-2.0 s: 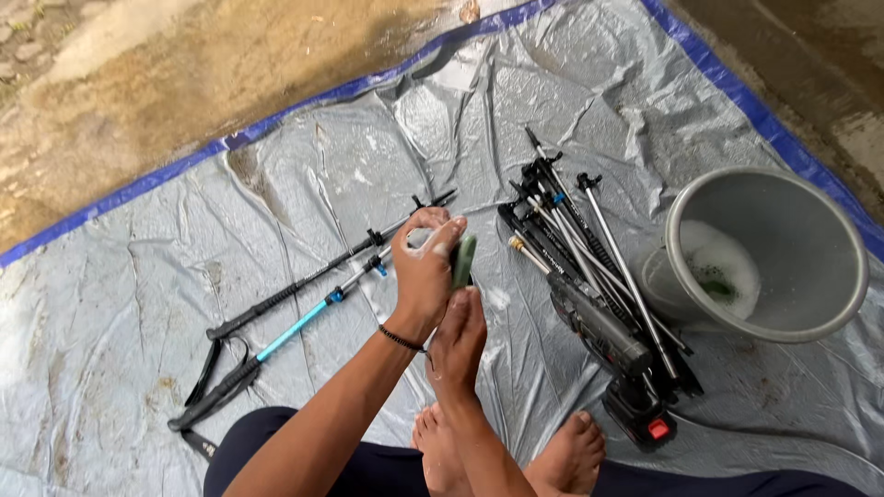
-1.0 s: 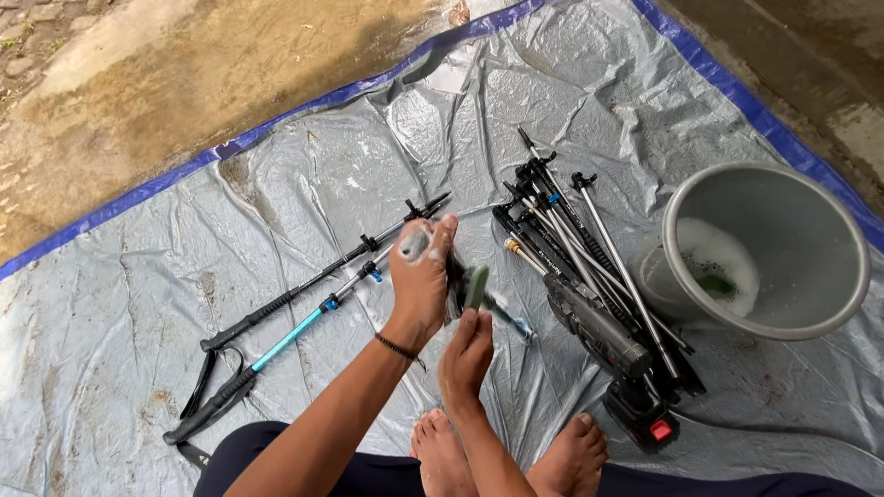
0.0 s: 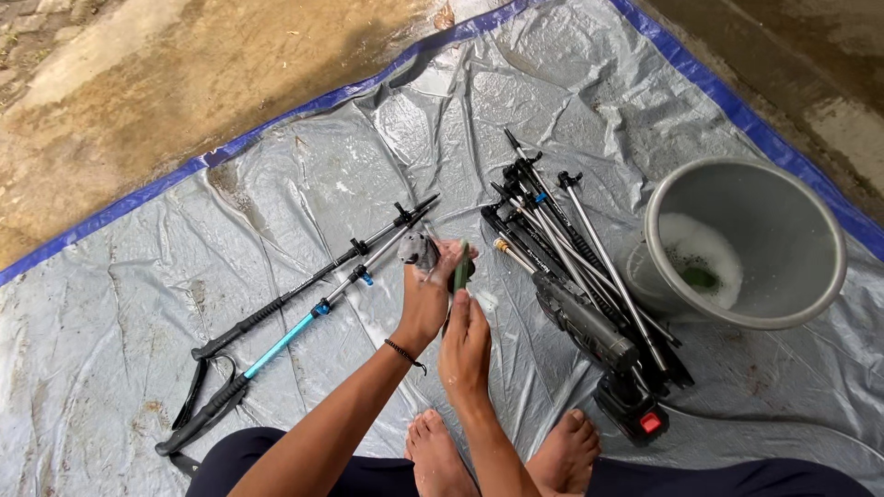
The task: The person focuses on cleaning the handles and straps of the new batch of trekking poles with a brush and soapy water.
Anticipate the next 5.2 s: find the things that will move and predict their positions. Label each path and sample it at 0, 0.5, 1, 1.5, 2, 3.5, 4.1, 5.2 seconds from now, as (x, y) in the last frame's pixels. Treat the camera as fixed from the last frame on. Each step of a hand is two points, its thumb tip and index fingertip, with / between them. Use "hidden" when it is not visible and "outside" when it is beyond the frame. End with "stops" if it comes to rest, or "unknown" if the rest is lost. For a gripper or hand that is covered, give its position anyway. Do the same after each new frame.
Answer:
green scrub brush: (461, 273) (471, 276) (494, 276) (452, 283) (475, 287) (468, 290) (469, 276) (477, 284)
blue trekking pole with black handle and strap: (434, 268) (452, 290) (440, 260) (434, 281) (418, 285) (446, 286) (451, 282) (456, 273)
left hand: (463, 251)/(470, 257) (454, 263)/(473, 242) (464, 248)/(480, 249) (437, 246)/(419, 276) (415, 245)/(399, 253) (439, 258)/(422, 262) (458, 253)/(443, 268) (450, 232)/(449, 256)
right hand: (460, 301)/(446, 332) (478, 299)/(461, 324) (498, 304)/(478, 330) (460, 310)/(451, 338) (481, 314)/(455, 323) (471, 317)/(460, 350) (474, 312)/(455, 341) (479, 317)/(466, 342)

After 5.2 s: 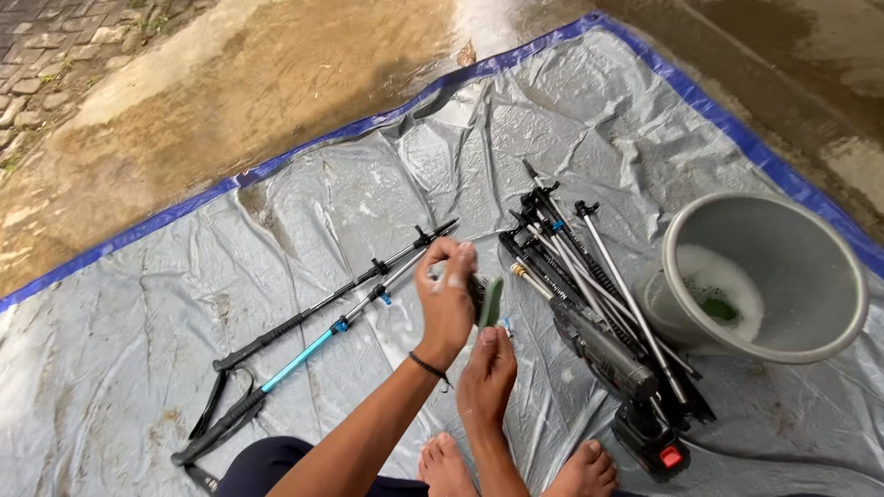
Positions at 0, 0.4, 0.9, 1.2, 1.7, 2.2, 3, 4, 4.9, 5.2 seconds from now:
green scrub brush: (492, 305) (486, 296) (490, 283) (489, 270) (485, 280) (476, 304) (472, 283) (663, 220) (463, 238) (467, 223)
blue trekking pole with black handle and strap: (474, 293) (473, 289) (472, 283) (471, 282) (464, 287) (458, 288) (452, 273) (495, 302) (459, 320) (467, 332)
left hand: (469, 253)/(468, 276) (472, 247)/(465, 269) (477, 245)/(470, 264) (483, 246)/(470, 262) (473, 264)/(460, 270) (454, 255)/(442, 266) (444, 237)/(440, 251) (523, 317)/(530, 292) (426, 215)/(485, 188) (440, 211)/(493, 185)
right hand: (492, 338)/(480, 363) (489, 328)/(472, 353) (490, 314)/(469, 331) (491, 304)/(470, 343) (486, 305)/(468, 336) (481, 327)/(470, 351) (476, 313)/(462, 326) (623, 244)/(614, 270) (482, 264)/(481, 289) (487, 241)/(498, 284)

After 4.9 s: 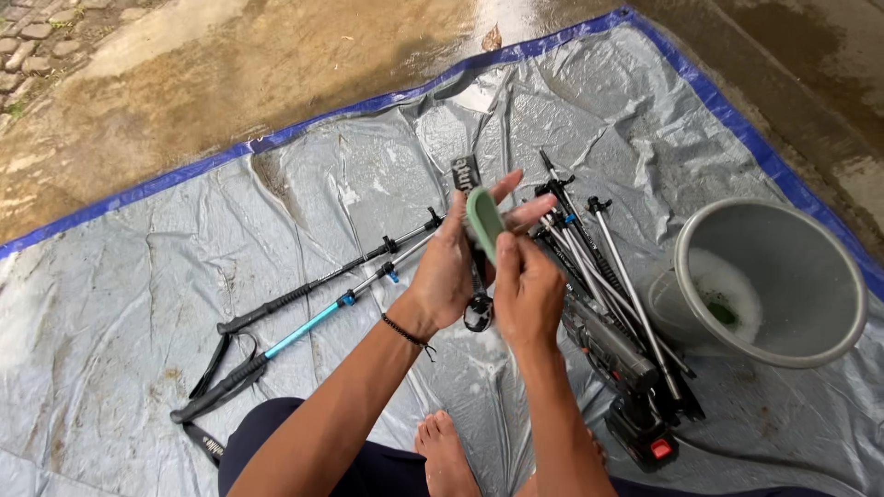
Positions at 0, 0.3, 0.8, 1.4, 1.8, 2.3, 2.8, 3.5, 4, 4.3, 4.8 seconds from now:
green scrub brush: (486, 225) (492, 210) (495, 205) (498, 247) (484, 278) (485, 285) (477, 307) (568, 318) (579, 282) (523, 286) (498, 253)
blue trekking pole with black handle and strap: (478, 302) (485, 315) (485, 319) (476, 317) (466, 302) (460, 299) (451, 303) (478, 329) (500, 269) (492, 314) (477, 320)
left hand: (456, 199)/(513, 178) (471, 195)/(521, 175) (481, 208)/(499, 166) (486, 202)/(505, 171) (477, 186)/(504, 162) (470, 178)/(508, 164) (479, 202)/(480, 191) (499, 276)/(524, 243) (510, 275)/(528, 237) (503, 252)/(549, 292) (494, 234)/(539, 216)
right hand: (504, 251)/(498, 276) (510, 229)/(516, 272) (514, 225)/(510, 266) (513, 270)/(512, 301) (497, 303)/(493, 331) (500, 308)/(486, 336) (440, 321)/(471, 306) (530, 333)/(531, 315) (582, 313)/(557, 320) (527, 308)/(518, 320) (501, 274)/(503, 305)

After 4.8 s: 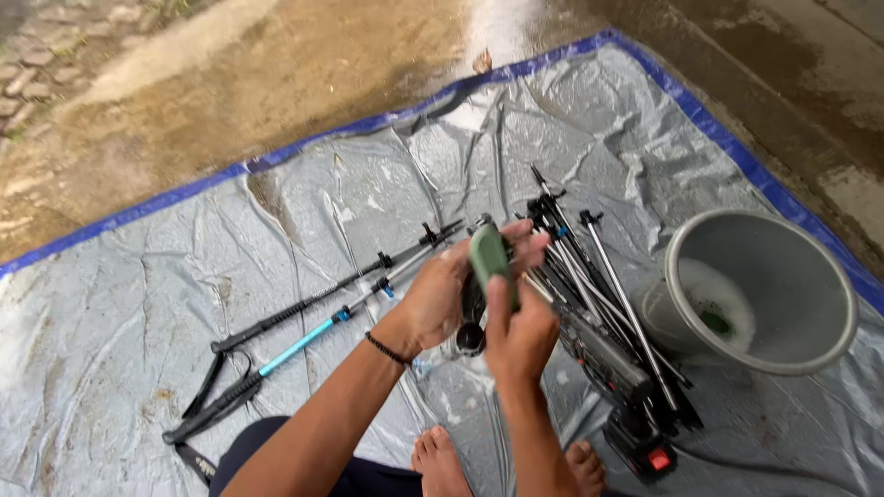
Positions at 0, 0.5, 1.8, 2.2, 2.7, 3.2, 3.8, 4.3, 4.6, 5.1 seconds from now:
green scrub brush: (492, 262) (543, 220) (517, 213) (513, 287) (557, 277) (516, 282) (572, 285) (566, 291) (574, 286) (646, 298)
blue trekking pole with black handle and strap: (471, 329) (502, 329) (484, 313) (472, 285) (490, 294) (484, 321) (452, 339) (444, 297) (461, 338) (435, 349)
left hand: (486, 243)/(530, 225) (516, 248)/(508, 292) (500, 234)/(544, 208) (492, 243)/(499, 223) (526, 288)/(526, 271) (496, 276)/(503, 269) (494, 271)/(505, 250) (472, 256)/(485, 236) (522, 284)/(513, 274) (504, 269)/(486, 266)
right hand: (495, 283)/(497, 314) (554, 248)/(540, 275) (520, 238)/(525, 264) (464, 309)/(483, 309) (507, 285)/(500, 305) (525, 309)/(506, 335) (557, 305)/(533, 291) (513, 310)/(534, 307) (539, 305)/(521, 314) (592, 315)/(593, 314)

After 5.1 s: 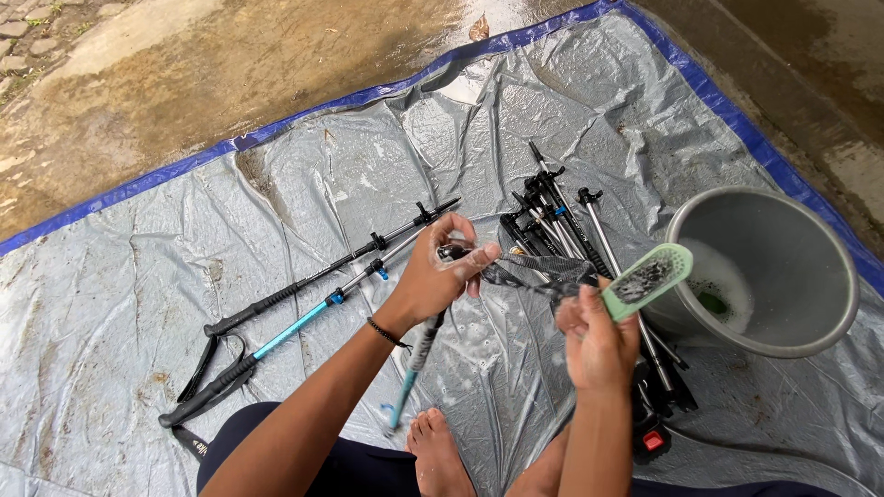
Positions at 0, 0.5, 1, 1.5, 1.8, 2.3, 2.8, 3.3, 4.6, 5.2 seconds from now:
green scrub brush: (644, 282) (642, 293) (550, 286) (624, 279) (561, 289) (626, 274) (614, 265) (589, 234) (480, 245) (473, 267)
blue trekking pole with black handle and strap: (427, 335) (411, 314) (413, 327) (448, 288) (441, 310) (476, 291) (482, 326) (461, 353) (461, 322) (457, 303)
left hand: (498, 253)/(479, 250) (493, 281)/(484, 298) (481, 273)/(468, 282) (482, 301)/(496, 269) (486, 280)/(485, 238) (494, 316)/(505, 315) (467, 306)/(443, 303) (501, 285)/(503, 267) (391, 195)/(510, 180) (395, 190)/(496, 196)
right hand: (588, 299)/(589, 299) (592, 318)/(584, 331) (536, 322)/(529, 326) (584, 307)/(573, 299) (542, 329)/(540, 323) (571, 320)/(581, 310) (560, 317)/(568, 302) (525, 290)/(542, 284) (487, 282)/(495, 296) (481, 293)/(484, 315)

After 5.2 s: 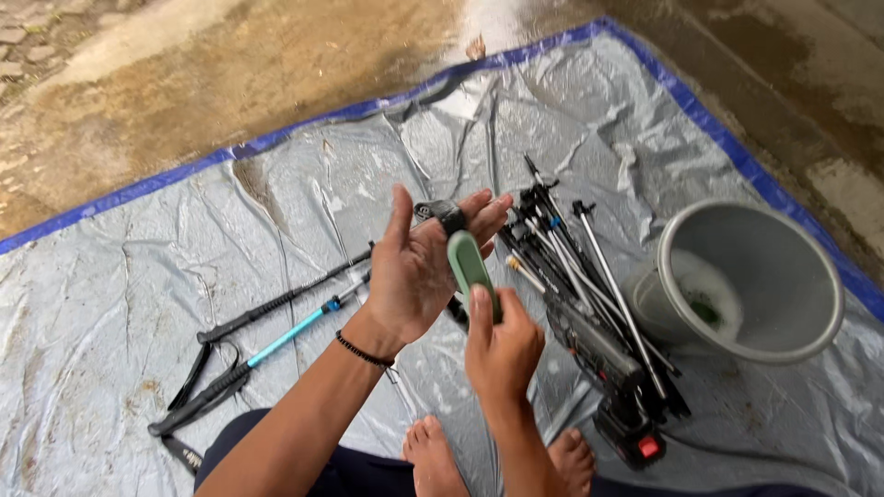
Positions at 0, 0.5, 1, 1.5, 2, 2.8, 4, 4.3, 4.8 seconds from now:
green scrub brush: (472, 273) (451, 300) (475, 291) (526, 288) (492, 268) (667, 241) (496, 247) (499, 247) (479, 274)
blue trekking pole with black handle and strap: (457, 308) (443, 301) (447, 282) (498, 303) (480, 316) (472, 264) (471, 281) (474, 259) (469, 240)
left hand: (400, 196)/(497, 204) (473, 210)/(484, 285) (427, 224)/(415, 254) (480, 265)/(461, 245) (469, 218)/(479, 247) (502, 241)/(472, 239) (461, 228)/(497, 251) (463, 215)/(494, 231) (457, 210)/(467, 226)
right hand: (481, 298)/(482, 321) (414, 346)/(458, 289) (441, 311)/(455, 320) (486, 301)/(489, 310) (512, 283)/(493, 315) (666, 260)/(656, 277) (498, 257)/(518, 295) (505, 272)/(504, 296) (475, 300)/(458, 321)

